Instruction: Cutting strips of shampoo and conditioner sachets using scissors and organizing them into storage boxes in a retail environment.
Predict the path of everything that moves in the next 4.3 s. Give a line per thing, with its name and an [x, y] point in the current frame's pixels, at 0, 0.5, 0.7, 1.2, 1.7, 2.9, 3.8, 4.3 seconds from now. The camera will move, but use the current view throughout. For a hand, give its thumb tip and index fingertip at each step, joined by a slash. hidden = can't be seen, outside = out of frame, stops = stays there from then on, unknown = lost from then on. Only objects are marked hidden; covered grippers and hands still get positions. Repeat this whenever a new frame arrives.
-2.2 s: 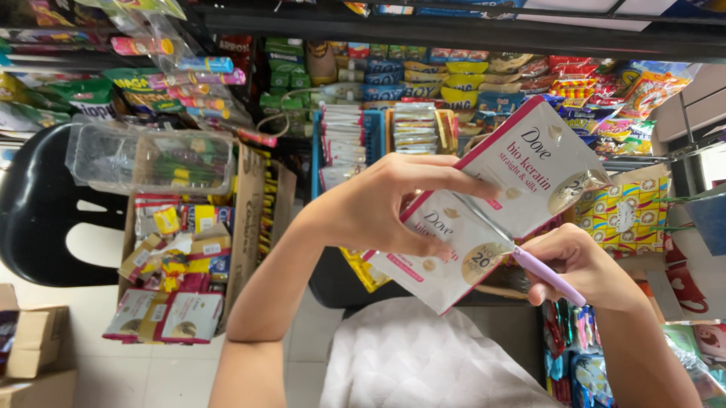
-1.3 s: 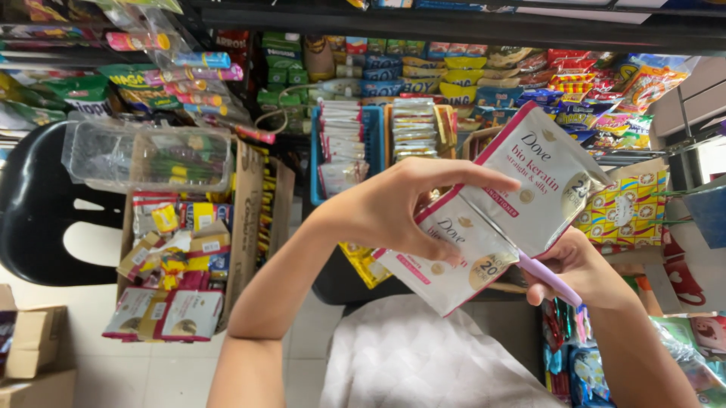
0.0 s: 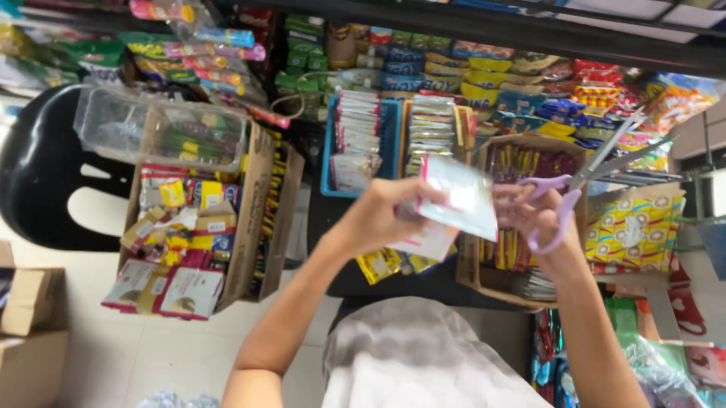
lilac-handled scissors: [576, 184] [429, 131] [387, 129] [339, 142] [400, 205] [401, 190] stops
white and pink Dove sachet: [458, 196] [346, 165] [345, 168] hidden hidden hidden hidden hidden
white and pink Dove sachet: [429, 238] [410, 163] [379, 160] [344, 169] [350, 167] hidden hidden hidden
blue plastic basket: [363, 147] [363, 147] [363, 147] [363, 147] [363, 147] [363, 147] [354, 134] [355, 134]
stack of white and pink sachets: [357, 138] [357, 138] [357, 138] [357, 138] [357, 138] [356, 139] [350, 122] [353, 125]
left hand: [425, 225]/[442, 199] [345, 174]/[342, 160] [342, 171]/[344, 163] [312, 162]/[306, 154] [339, 180]/[332, 175] [358, 166]/[345, 178] [345, 150]/[328, 158] [344, 138]/[338, 151]
right hand: [550, 223]/[523, 204] [420, 152]/[428, 141] [390, 141]/[396, 139] [353, 163]/[354, 145] [414, 218]/[413, 206] [368, 144]/[364, 134] [361, 99]/[357, 84] [356, 125]/[351, 121]

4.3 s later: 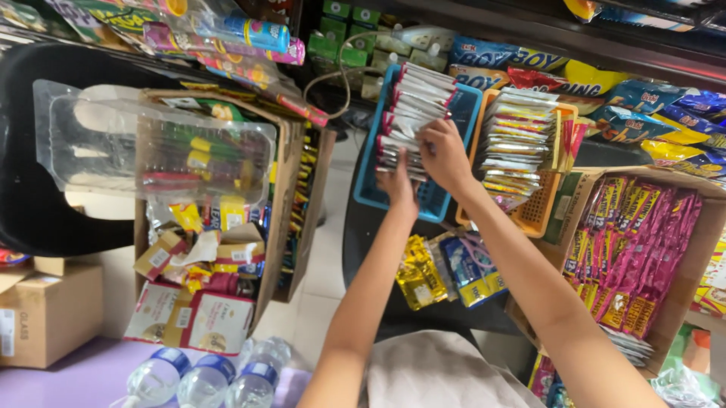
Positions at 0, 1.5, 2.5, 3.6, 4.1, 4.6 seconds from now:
left hand: [403, 147]/[391, 153] [400, 131]/[397, 125] [403, 146]/[395, 142] [378, 146]/[401, 124] [388, 146]/[409, 127] [390, 142]/[409, 127]
right hand: [424, 144]/[418, 139] [404, 223]/[406, 206] [429, 127]/[423, 111] [480, 119]/[463, 109] [469, 113]/[452, 101] [483, 148]/[476, 132]

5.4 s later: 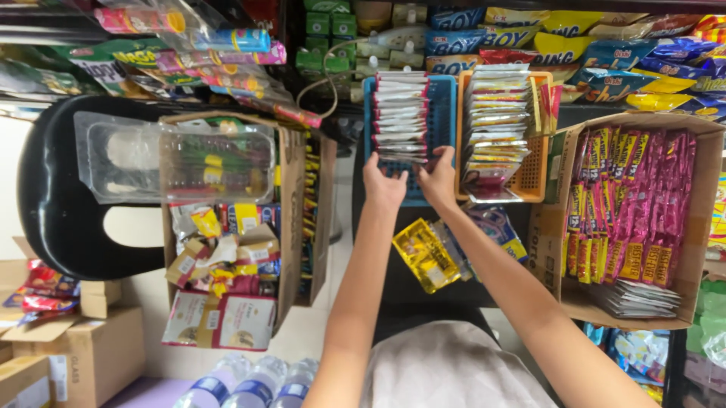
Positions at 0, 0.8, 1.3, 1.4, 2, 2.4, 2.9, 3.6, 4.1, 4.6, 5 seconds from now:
stack of white and pink sachets: [400, 117] [397, 148] [394, 134] [396, 132] [394, 125] [396, 118] [396, 116] [394, 119] stops
left hand: [372, 152]/[379, 151] [364, 259]/[346, 248] [381, 185]/[377, 173] [380, 186]/[376, 173] [363, 177]/[356, 152] [361, 183]/[357, 151] [380, 161]/[382, 139] [375, 155]/[378, 137] [374, 158]/[370, 135] [374, 183]/[345, 159] [378, 200]/[357, 170]
right hand: [415, 165]/[436, 153] [469, 239]/[477, 235] [407, 176]/[410, 166] [402, 171]/[412, 163] [404, 171]/[420, 155] [419, 145]/[409, 149] [429, 156]/[420, 154] [411, 160]/[413, 143] [410, 167]/[417, 147] [459, 183]/[464, 161] [488, 225]/[488, 221]

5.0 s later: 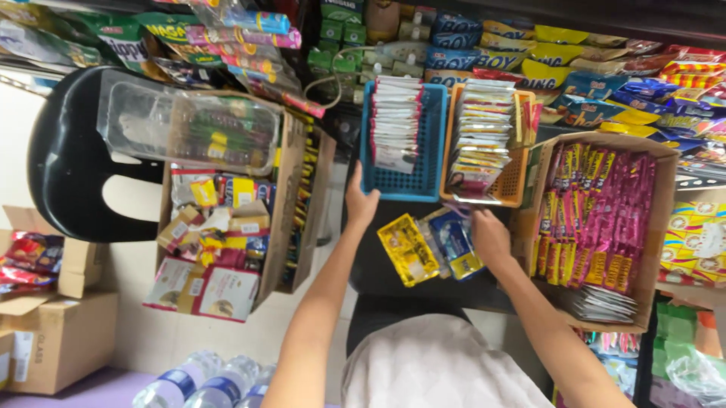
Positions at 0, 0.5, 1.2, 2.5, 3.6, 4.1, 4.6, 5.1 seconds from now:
lilac-handled scissors: [463, 212] [457, 246] [443, 251] [190, 241] [389, 243] [449, 246] [471, 232] [428, 222]
banded bundle of Dove sachets: [202, 289] [202, 289] [202, 289] [181, 298] [389, 253] [441, 254] [443, 258] [434, 262]
bundle of magenta sachets: hidden hidden hidden hidden [168, 305] [181, 286] [188, 284] [168, 264]
left hand: [374, 189]/[357, 159] [388, 230]/[357, 210] [288, 288]/[264, 285] [131, 302]/[88, 309] [125, 305]/[121, 296] [227, 296]/[185, 277] [210, 314]/[188, 280] [159, 285]/[154, 264]
right hand: [474, 219]/[474, 216] [472, 263]/[471, 245] [452, 277]/[446, 268] [207, 247]/[205, 225] [388, 263]/[397, 250] [449, 259]/[458, 249] [460, 255]/[474, 236] [426, 243]/[433, 238]

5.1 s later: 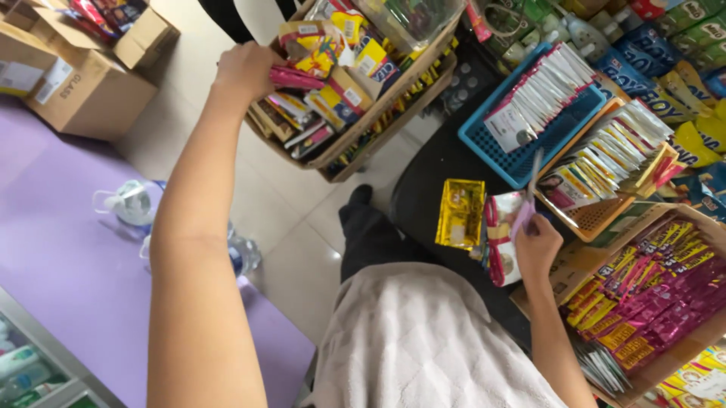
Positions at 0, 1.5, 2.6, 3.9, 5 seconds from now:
lilac-handled scissors: [530, 201] [291, 121] [434, 201] [300, 157] [410, 198]
banded bundle of Dove sachets: [505, 238] [525, 251] stops
bundle of magenta sachets: [295, 76] [288, 62] [285, 61] [285, 71] [287, 73]
green-banded Cream Silk sachet bundle: hidden [321, 151] [456, 182] stops
green-banded Cream Silk sachet bundle: hidden hidden [306, 118] hidden [449, 165]
left hand: [277, 88]/[285, 67] [273, 70]/[268, 50] [274, 67]/[273, 45] [272, 77]/[266, 56] [271, 80]/[265, 61]
right hand: [515, 217]/[521, 217] [317, 128]/[312, 114] [452, 210]/[456, 199] [323, 154]/[308, 137] [442, 198]/[445, 175]

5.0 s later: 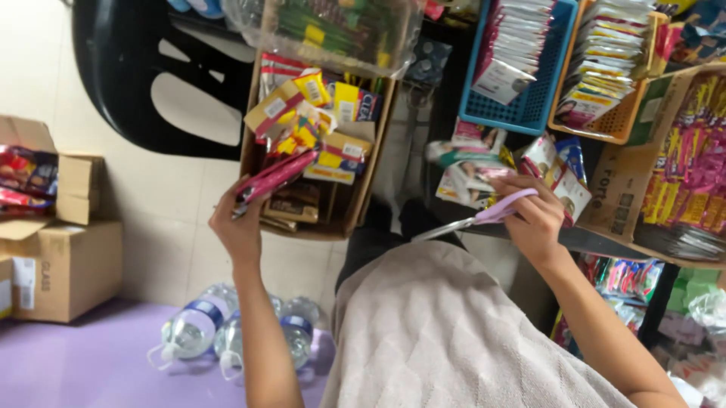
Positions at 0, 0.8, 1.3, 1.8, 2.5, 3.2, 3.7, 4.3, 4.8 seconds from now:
lilac-handled scissors: [474, 220] [461, 216] [422, 201] [297, 220] [480, 169] [558, 208] [607, 196] [501, 161] [293, 185]
bundle of magenta sachets: [276, 176] [274, 172] [273, 172] [274, 179] [280, 171] [287, 169] [278, 163] [278, 144] [287, 168]
green-banded Cream Silk sachet bundle: [471, 159] [496, 156] stops
pink-banded gold sachet bundle: [293, 205] [293, 205] [293, 205] [295, 201] [418, 155] [555, 168] [553, 163] stops
left hand: [266, 192]/[248, 178] [264, 187]/[241, 176] [261, 184]/[241, 172] [268, 201]/[256, 177] [279, 190]/[232, 171] [259, 189]/[241, 206] [291, 191]/[243, 200] [282, 164]/[223, 181] [287, 200]/[225, 210]
right hand: [502, 201]/[498, 183] [473, 222]/[481, 204] [423, 206]/[419, 184] [315, 217]/[310, 201] [464, 173]/[472, 170] [577, 217]/[586, 191] [607, 203]/[620, 187] [502, 191]/[503, 152] [320, 188]/[307, 167]

